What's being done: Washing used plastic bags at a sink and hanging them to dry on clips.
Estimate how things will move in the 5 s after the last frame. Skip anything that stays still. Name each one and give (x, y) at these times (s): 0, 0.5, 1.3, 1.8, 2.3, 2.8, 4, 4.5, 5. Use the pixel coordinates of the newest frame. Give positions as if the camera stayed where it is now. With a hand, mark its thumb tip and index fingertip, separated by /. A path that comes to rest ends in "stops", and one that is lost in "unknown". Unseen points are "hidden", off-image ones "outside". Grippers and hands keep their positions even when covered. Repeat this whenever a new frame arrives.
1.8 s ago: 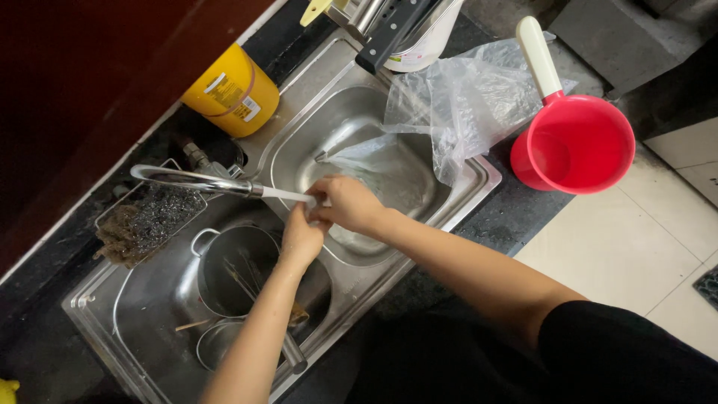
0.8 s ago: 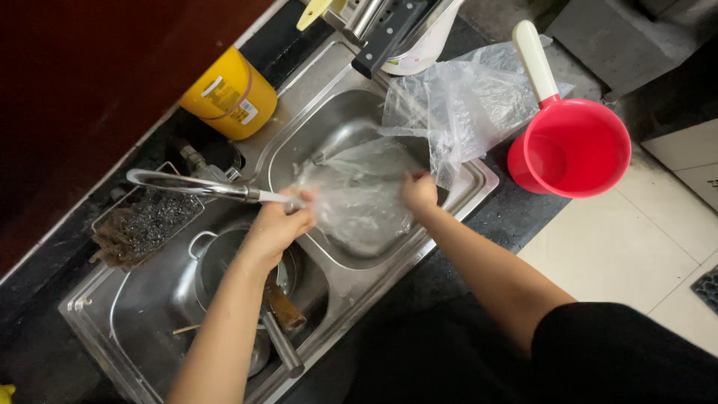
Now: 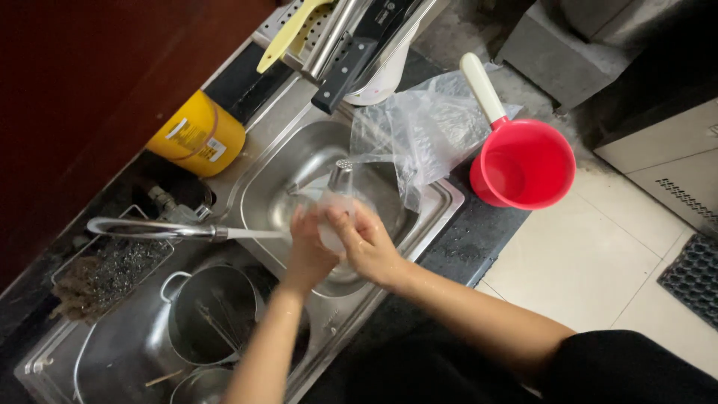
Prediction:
clear plastic piping bag with metal tip: (335, 213) (359, 177) (390, 132) (401, 135) stops
clear plastic piping bag with metal tip: (320, 186) (320, 186) (320, 186) (339, 195) (312, 244) (315, 239) (306, 246) (315, 241) (283, 242)
left hand: (354, 252)/(332, 198) (352, 220)/(330, 194) (298, 208)/(304, 207) (295, 219)/(299, 213) (335, 257)/(297, 228) (298, 231)/(293, 224) (285, 248)/(281, 243) (281, 227)/(301, 204) (271, 235)/(287, 206)
right hand: (337, 212)/(324, 205) (386, 117)/(381, 122) (429, 90)/(447, 95) (349, 218)/(357, 216) (307, 236)/(299, 220) (309, 222)/(311, 221) (325, 216)/(329, 221) (276, 259)/(288, 218) (279, 227)/(284, 198)

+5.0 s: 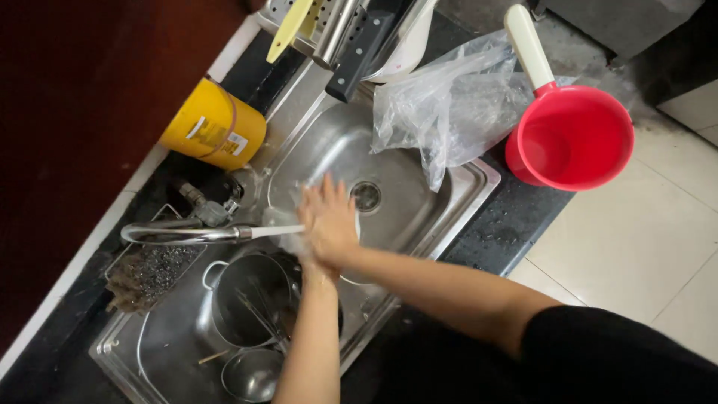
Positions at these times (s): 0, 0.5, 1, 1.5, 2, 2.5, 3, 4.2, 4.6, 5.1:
clear plastic piping bag with metal tip: (309, 227) (326, 225) (336, 238) (339, 226) (355, 235) (319, 218) (314, 226) (306, 235) (302, 228) (301, 225)
left hand: (295, 221)/(309, 191) (303, 227)/(307, 197) (297, 234)/(312, 208) (308, 220)/(314, 212) (325, 225)/(325, 218) (315, 235)/(295, 209) (297, 238)/(287, 210) (270, 243)/(262, 229) (277, 241)/(279, 218) (253, 249)/(258, 234)
right hand: (302, 212)/(305, 183) (298, 224)/(304, 188) (300, 236)/(308, 204) (354, 206)/(349, 200) (379, 231)/(368, 195) (345, 229)/(325, 193) (332, 221)/(313, 190) (330, 236)/(322, 190) (324, 234)/(320, 195) (320, 223)/(316, 189)

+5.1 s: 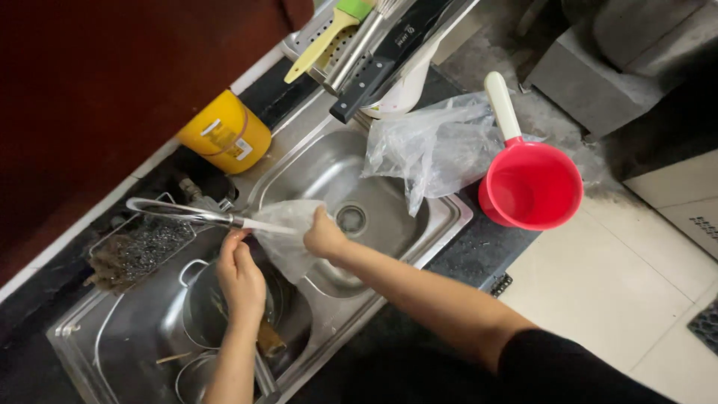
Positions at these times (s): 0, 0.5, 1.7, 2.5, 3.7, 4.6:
clear plastic piping bag with metal tip: (287, 233) (283, 237) (288, 218) (340, 231) (354, 233) (316, 196)
left hand: (241, 245)/(247, 232) (258, 258)/(264, 234) (259, 191)/(270, 190) (317, 248)/(305, 219) (310, 206)/(322, 212) (296, 227)/(283, 215)
right hand: (306, 233)/(307, 202) (296, 237)/(302, 202) (353, 241)/(357, 230) (295, 246)/(304, 229) (380, 212)/(385, 223) (312, 262)/(305, 251)

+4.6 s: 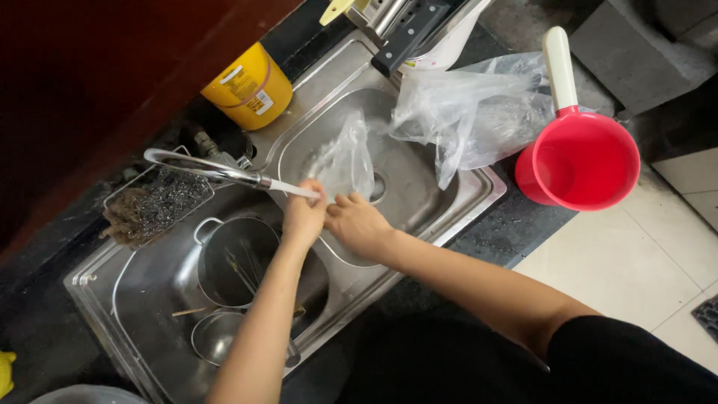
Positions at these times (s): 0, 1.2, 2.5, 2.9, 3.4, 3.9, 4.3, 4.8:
clear plastic piping bag with metal tip: (346, 163) (316, 169) (324, 184) (349, 165) (362, 186) (386, 204) (378, 212) (353, 244)
left hand: (323, 194)/(309, 180) (256, 214)/(255, 203) (235, 155)/(247, 154) (228, 152)/(247, 162) (341, 201)/(324, 196) (347, 245)/(341, 203) (345, 251)/(336, 211) (385, 282)/(321, 237)
right hand: (339, 231)/(331, 220) (354, 196)/(329, 145) (365, 225)/(347, 170) (394, 217)/(390, 150) (422, 222)/(399, 178) (435, 240)/(425, 188) (426, 247)/(418, 192) (407, 253)/(384, 216)

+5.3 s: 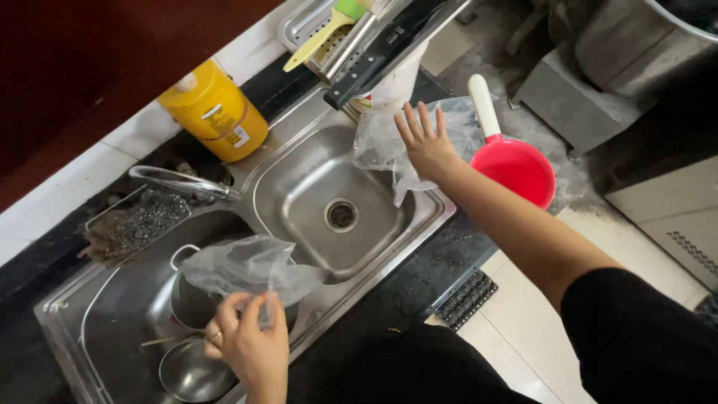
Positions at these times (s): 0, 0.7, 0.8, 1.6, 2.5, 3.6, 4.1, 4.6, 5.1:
clear plastic piping bag with metal tip: (393, 146) (285, 211) (273, 224) (252, 289) (280, 392) outside outside outside outside
clear plastic piping bag with metal tip: (249, 269) (235, 301) (230, 305) (173, 333) outside outside outside outside outside
clear plastic bag: (458, 129) (458, 129) (458, 129) (417, 140) outside outside outside outside outside
left hand: (275, 298)/(266, 297) (308, 292)/(294, 281) (314, 284)/(294, 266) (237, 310)/(232, 299) outside/(295, 388) outside outside outside outside
right hand: (418, 160)/(399, 115) (333, 223)/(321, 206) (319, 245)/(311, 228) (382, 160)/(384, 155) outside outside outside outside outside

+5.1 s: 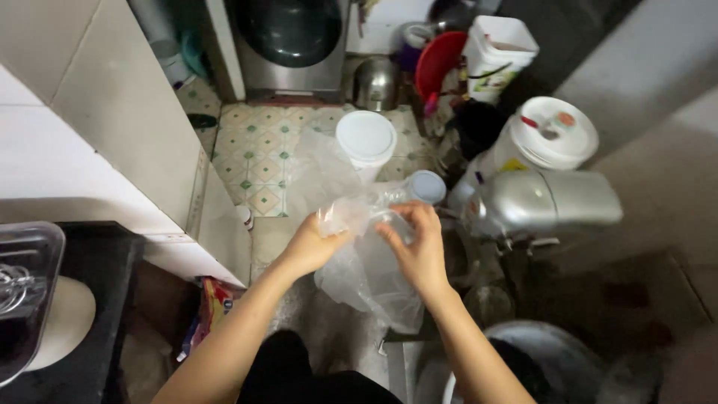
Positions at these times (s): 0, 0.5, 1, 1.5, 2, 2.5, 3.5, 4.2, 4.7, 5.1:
clear plastic piping bag with metal tip: (353, 252) (302, 72) outside outside outside outside outside outside outside outside
clear plastic piping bag with metal tip: (320, 185) (265, 55) outside outside outside outside outside outside outside outside
clear plastic bag: (376, 281) (307, 99) (315, 6) outside outside outside outside outside outside outside
left hand: (349, 234)/(356, 218) (294, 89)/(293, 80) outside outside outside outside outside outside outside outside
right hand: (376, 233)/(393, 214) (314, 56)/(323, 52) outside outside outside outside outside outside outside outside

